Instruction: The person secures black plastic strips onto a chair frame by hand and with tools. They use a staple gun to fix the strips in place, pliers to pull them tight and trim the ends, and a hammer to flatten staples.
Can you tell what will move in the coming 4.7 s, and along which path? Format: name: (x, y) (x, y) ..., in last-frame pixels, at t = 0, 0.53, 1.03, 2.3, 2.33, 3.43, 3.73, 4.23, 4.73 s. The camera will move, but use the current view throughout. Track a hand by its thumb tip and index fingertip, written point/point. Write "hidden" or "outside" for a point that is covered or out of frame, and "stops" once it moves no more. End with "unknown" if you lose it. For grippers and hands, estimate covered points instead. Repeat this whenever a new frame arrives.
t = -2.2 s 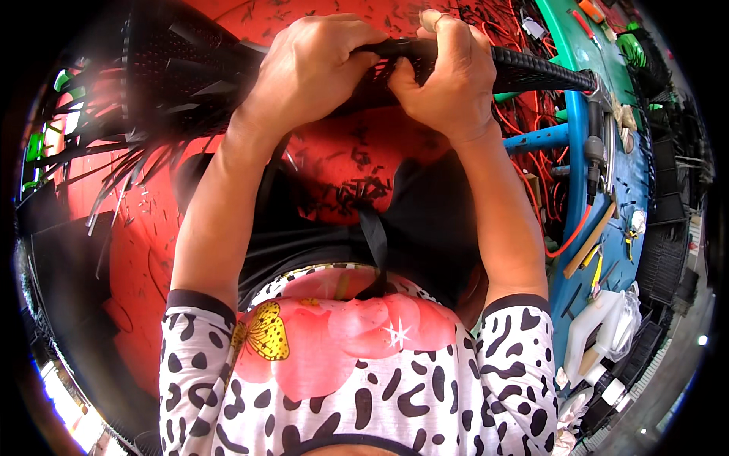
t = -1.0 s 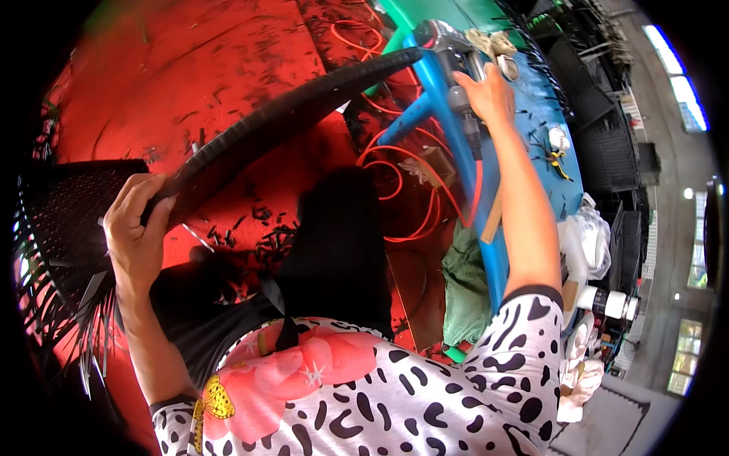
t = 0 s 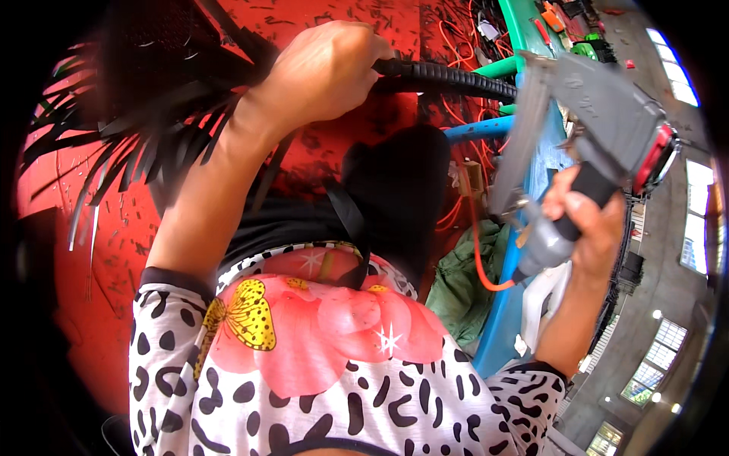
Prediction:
black woven chair frame: (268, 63) (252, 79) (265, 82) (311, 53) (313, 50) (301, 36) (290, 45) stops
gray pneumatic staple gun: (581, 154) (462, 160) (479, 159) (599, 166) (599, 166) (568, 121) stops
yellow-handled cutting pliers: hidden hidden hidden hidden hidden (541, 234) (595, 218) (436, 65) (422, 53)
left hand: (363, 72)/(379, 50) (376, 73)/(381, 70) (385, 78)/(383, 76) (279, 30)/outside (275, 27)/outside (345, 22)/outside (358, 24)/outside (357, 32)/(378, 3) (350, 37)/(385, 0)
right hand: (572, 196)/(560, 180) (476, 223)/(465, 171) (467, 223)/(464, 175) (528, 126)/(548, 120) (527, 127)/(549, 121) (534, 234)/(551, 236) (599, 228)/(593, 211) (472, 116)/(484, 55) (474, 87)/(457, 36)

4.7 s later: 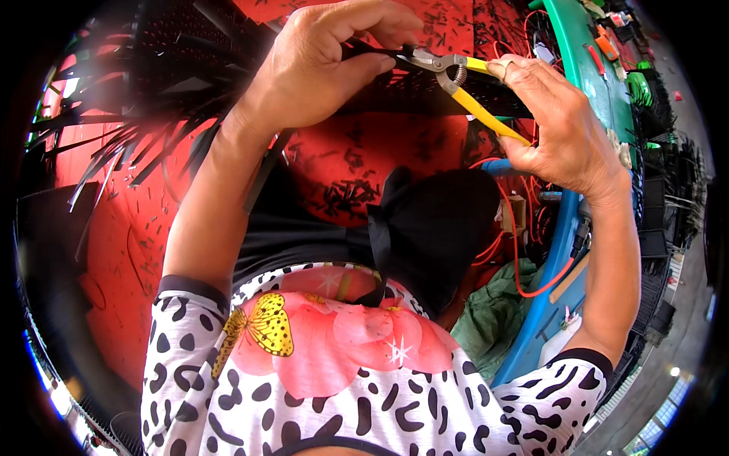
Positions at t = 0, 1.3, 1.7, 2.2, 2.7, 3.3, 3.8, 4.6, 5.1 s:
black woven chair frame: (313, 74) (324, 88) (327, 126) (324, 183) (317, 183) (323, 194) (324, 198) (315, 194) (312, 195)
yellow-handled cutting pliers: (461, 80) (596, 283) (608, 190) (460, 166) (461, 201) (439, 222) stops
long black plastic strip: hidden hidden (402, 99) (402, 99) (392, 159) (378, 181) (380, 184) (368, 174) (372, 173)
left hand: (375, 63)/(409, 21) (382, 105)/(390, 65) (378, 166)/(389, 122) (347, 224)/(353, 201) (380, 225)/(369, 191) (391, 226)/(390, 226) (394, 226)/(392, 225) (386, 204)/(383, 205) (391, 199)/(385, 199)
right hand: (513, 122)/(493, 63) (594, 283)/(598, 284) (616, 282)/(592, 168) (475, 208)/(448, 147) (486, 237)/(464, 194) (473, 239)/(452, 215) (473, 240)/(453, 219) (468, 235)/(456, 219) (469, 233)/(449, 220)

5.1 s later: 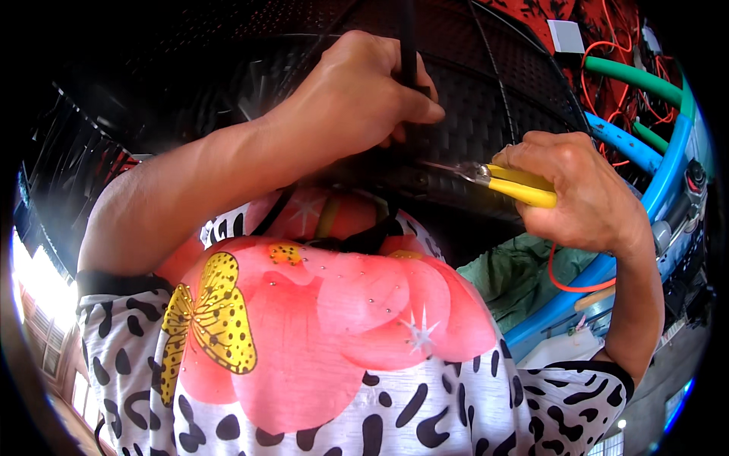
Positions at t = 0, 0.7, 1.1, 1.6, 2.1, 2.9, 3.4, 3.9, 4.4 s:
black woven chair frame: (296, 85) (298, 87) (304, 87) (311, 88) (317, 85) (426, 33) (426, 33) (426, 33) (348, 22)
yellow-handled cutting pliers: (497, 179) (489, 179) (505, 181) (504, 181) (489, 177) (649, 280) (626, 295) (613, 336) (613, 336)
long black plastic strip: (408, 63) (411, 64) (414, 66) (419, 68) (423, 69) (563, 189) (592, 233) (527, 277) hidden
right hand: (530, 200)/(508, 168) (527, 203)/(502, 169) (540, 206)/(515, 169) (540, 206)/(512, 167) (532, 206)/(504, 169) (621, 299)/(634, 240) (629, 283)/(628, 277) (530, 280)/(533, 256) (629, 320)/(628, 311)

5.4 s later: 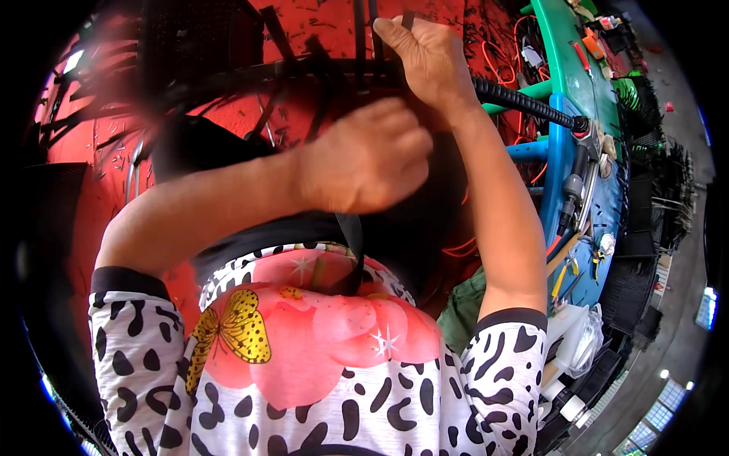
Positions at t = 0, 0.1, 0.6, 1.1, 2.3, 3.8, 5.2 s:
black woven chair frame: (296, 74) (296, 71) (280, 74) (269, 46) (260, 55) (262, 40) (262, 40)
black plastic wrapping strip: (407, 23) (409, 16) (397, 85) (403, 35) (383, 23) (359, 20) (373, 40)
left hand: (395, 175)/(392, 161) (394, 114)/(393, 99) (367, 94)/(364, 73) (376, 54)/(367, 42) (357, 56)/(360, 33) (326, 44)/(360, 27) (338, 53)/(362, 28)
right hand: (374, 20)/(387, 43) (379, 13)/(384, 37) (392, 115)/(406, 105) (390, 42)/(395, 36) outside (360, 23)/(344, 18) (380, 51)/(389, 51)

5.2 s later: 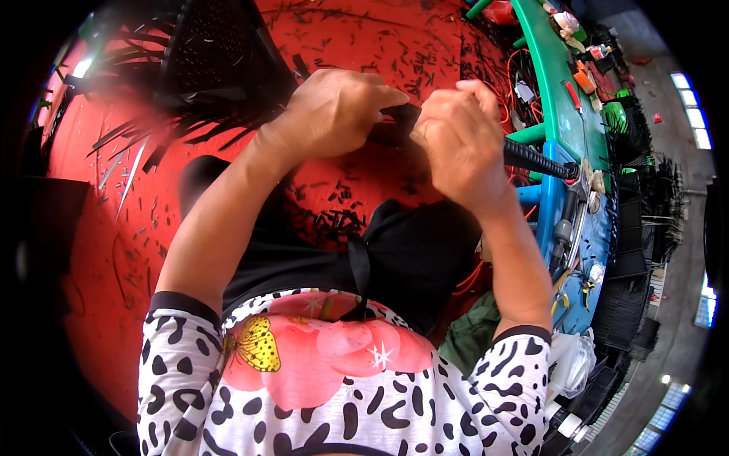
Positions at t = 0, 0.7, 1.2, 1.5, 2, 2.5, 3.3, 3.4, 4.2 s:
black woven chair frame: (296, 97) (306, 109) (327, 104) (359, 118) (338, 99) (335, 114) (322, 127) (322, 127) (324, 121)
gray pneumatic staple gun: (573, 207) (573, 207) (573, 207) (573, 207) (571, 198) (594, 208) (487, 200) (487, 199) (487, 210)
black plastic wrapping strip: (410, 117) (401, 108) (440, 68) hidden hidden hidden hidden hidden hidden
left hand: (370, 119)/(394, 95) (385, 138)/(387, 111) (360, 115)/(376, 97) (363, 109)/(377, 91) (398, 111)/(407, 93) (418, 117)/(420, 102) (420, 123)/(418, 116) (419, 124)/(418, 117) (411, 123)/(424, 107)
right hand: (414, 129)/(424, 131) (391, 98)/(395, 101) (423, 68)/(431, 67) (554, 186)/(565, 182) (554, 206)/(559, 211) (579, 228)/(578, 227) (466, 262)/(469, 251) (465, 261)/(469, 250) (478, 250)/(481, 241)

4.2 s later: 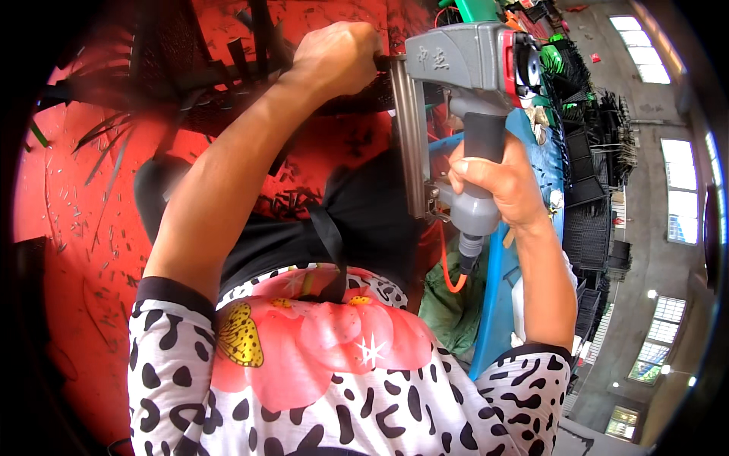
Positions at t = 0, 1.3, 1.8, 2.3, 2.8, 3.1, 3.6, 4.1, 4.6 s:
black woven chair frame: (273, 80) (321, 67) (300, 61) (277, 72) (281, 82) (285, 82) (318, 79) (317, 70) (301, 65)
gray pneumatic staple gun: (467, 114) (523, 149) stops
yellow-handled cutting pliers: (534, 228) (534, 228) (534, 228) (534, 228) (534, 228) (534, 228) (534, 228) (531, 228) (557, 209)
wooden-handled hammer: (509, 236) (509, 236) (532, 221) (534, 133) (440, 91) (426, 96) (517, 170) (516, 218) (516, 218)
left hand: (363, 68)/(373, 53) (282, 36)/(294, 16) (332, 48)/(341, 16) (349, 41)/outside (354, 41)/outside (356, 44)/outside (336, 28)/outside (308, 0)/outside (319, 6)/outside
right hand: (459, 163)/(458, 159) (525, 219)/(536, 219) (523, 231)/(532, 227) (516, 173)/(527, 153) (452, 172)/(460, 128) (443, 178)/(450, 135) (493, 213)/(512, 196) (517, 234)/(526, 229) (556, 223)/(554, 220)

